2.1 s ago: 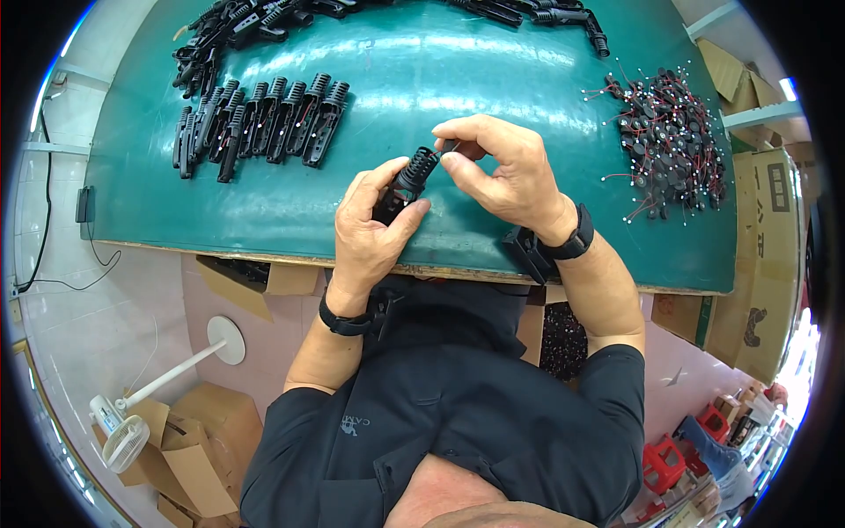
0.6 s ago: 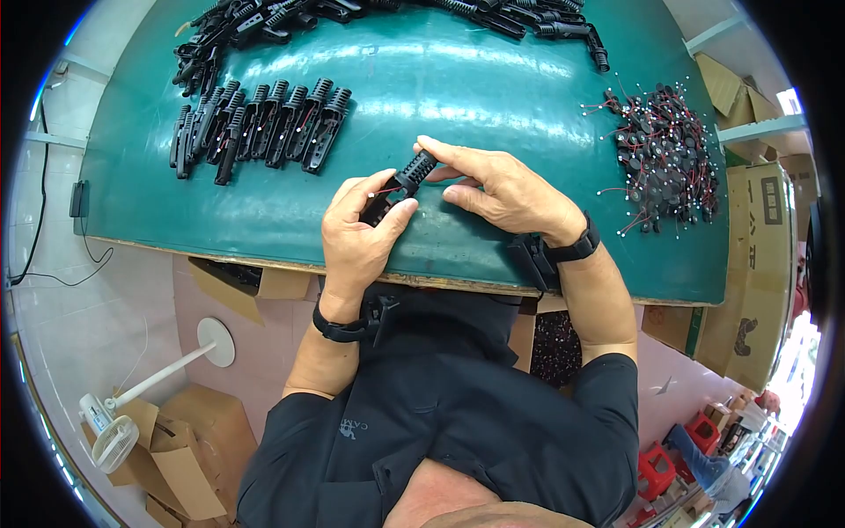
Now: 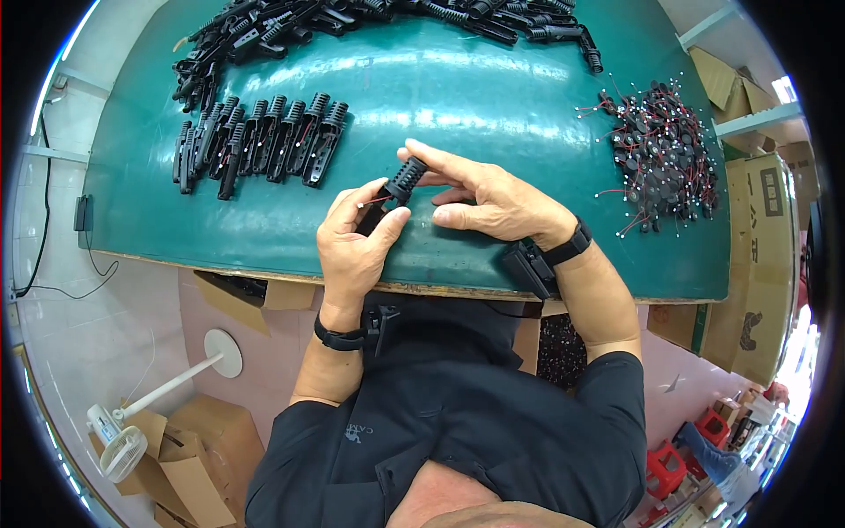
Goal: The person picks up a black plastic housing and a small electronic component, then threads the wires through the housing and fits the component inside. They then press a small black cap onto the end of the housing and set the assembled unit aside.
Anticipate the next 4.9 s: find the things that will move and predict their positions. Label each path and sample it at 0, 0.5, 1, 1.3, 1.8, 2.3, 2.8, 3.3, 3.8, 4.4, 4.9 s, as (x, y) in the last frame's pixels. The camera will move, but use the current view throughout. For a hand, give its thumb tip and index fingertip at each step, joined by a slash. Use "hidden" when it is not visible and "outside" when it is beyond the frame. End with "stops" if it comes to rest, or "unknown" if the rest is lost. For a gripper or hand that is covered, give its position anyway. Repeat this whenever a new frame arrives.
black ribbed plastic housing: (393, 193) (409, 200) (413, 204) (413, 202) (426, 200) (386, 140) (360, 145) (362, 157) stops
black ribbed plastic housing: hidden hidden hidden hidden hidden hidden hidden hidden (437, 86) (405, 190) (409, 197)
left hand: (405, 213)/(386, 184) (423, 215)/(409, 183) (421, 221)/(410, 188) (419, 223)/(414, 192) (431, 218)/(422, 182) (380, 217)/(347, 180) (375, 216)/(350, 184) (376, 213)/(355, 184) (384, 206)/(361, 174) (412, 212)/(390, 177) (416, 214)/(400, 176)
right hand: (433, 220)/(409, 143) (426, 233)/(414, 127) (420, 239)/(411, 127) (427, 235)/(413, 126) (427, 223)/(412, 129) (389, 141)/(385, 114) (351, 161)/(345, 123) (477, 25)/(473, 2) (457, 76)/(456, 60) (432, 166)/(417, 150) (445, 155)/(431, 133)

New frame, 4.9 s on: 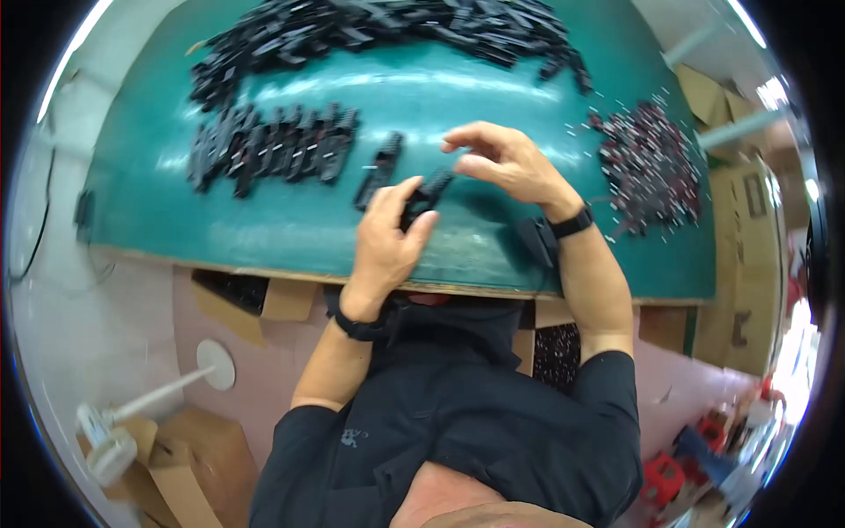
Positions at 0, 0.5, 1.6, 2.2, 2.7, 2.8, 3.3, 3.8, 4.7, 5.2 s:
round black component with red wire: hidden hidden (582, 144) (582, 144) (571, 138) (570, 137) (528, 137) (520, 166) (487, 185) (479, 184)
right hand: (457, 163)/(445, 144) (602, 123)/(603, 114) (608, 126)/(606, 119) (586, 124)/(587, 117) (574, 130)/(576, 116) (572, 135)/(575, 124) (522, 148)/(518, 130) (515, 179)/(509, 155) (485, 196)/(479, 178) (481, 184)/(469, 177)

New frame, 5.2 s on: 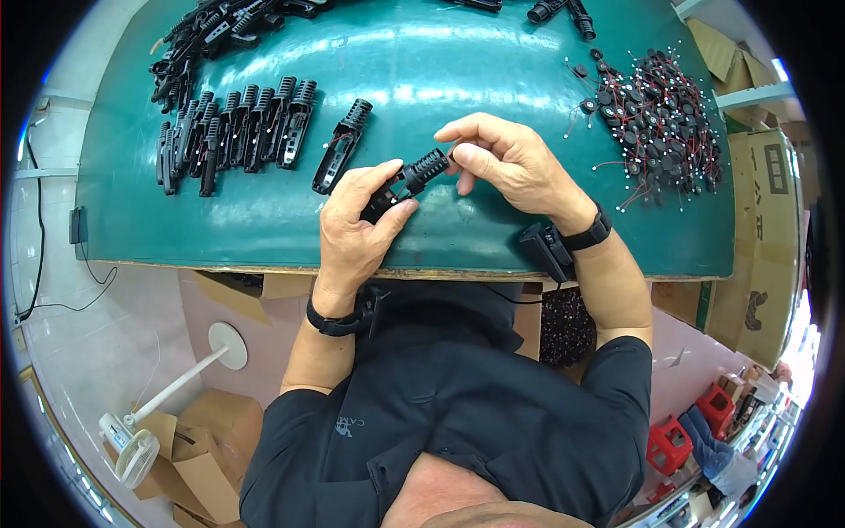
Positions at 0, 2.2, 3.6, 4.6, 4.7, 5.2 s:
black ribbed plastic housing: (403, 186) (411, 188) (391, 187) (422, 190) stops
left hand: (411, 205)/(398, 164) (415, 210)/(402, 167) (408, 209)/(386, 168) (429, 216)/(417, 176) stops
right hand: (454, 155)/(440, 147) (455, 173)/(432, 144) (438, 219)/(414, 116) (433, 241)/(425, 103) stops

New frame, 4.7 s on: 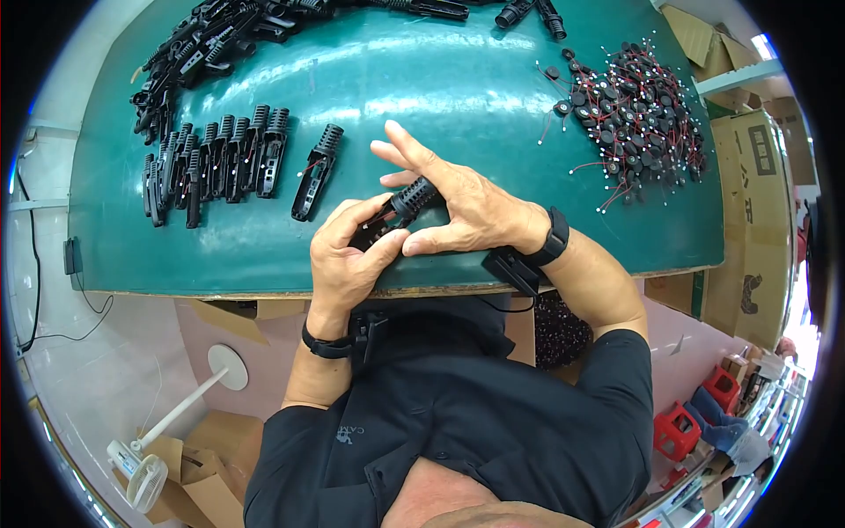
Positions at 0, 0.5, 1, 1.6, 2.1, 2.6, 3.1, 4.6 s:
black ribbed plastic housing: (317, 172) (317, 172) (317, 172) (317, 172) (314, 165) (275, 152) stops
black ribbed plastic housing: (393, 214) (392, 212) (393, 215) (396, 209) (350, 186) (309, 153) stops
left hand: (404, 235)/(389, 197) (404, 233)/(389, 199) (401, 237)/(388, 200) (402, 230)/(386, 192) (338, 219)/(318, 183) (320, 231)/(287, 198) (327, 237)/(296, 204) unknown
right hand: (407, 261)/(390, 124) (408, 263)/(388, 125) (413, 268)/(387, 129) (413, 228)/(385, 154) (376, 176)/(357, 141) (307, 138)/(297, 109) (421, 42)/(425, 14) (559, 64)/(547, 48)

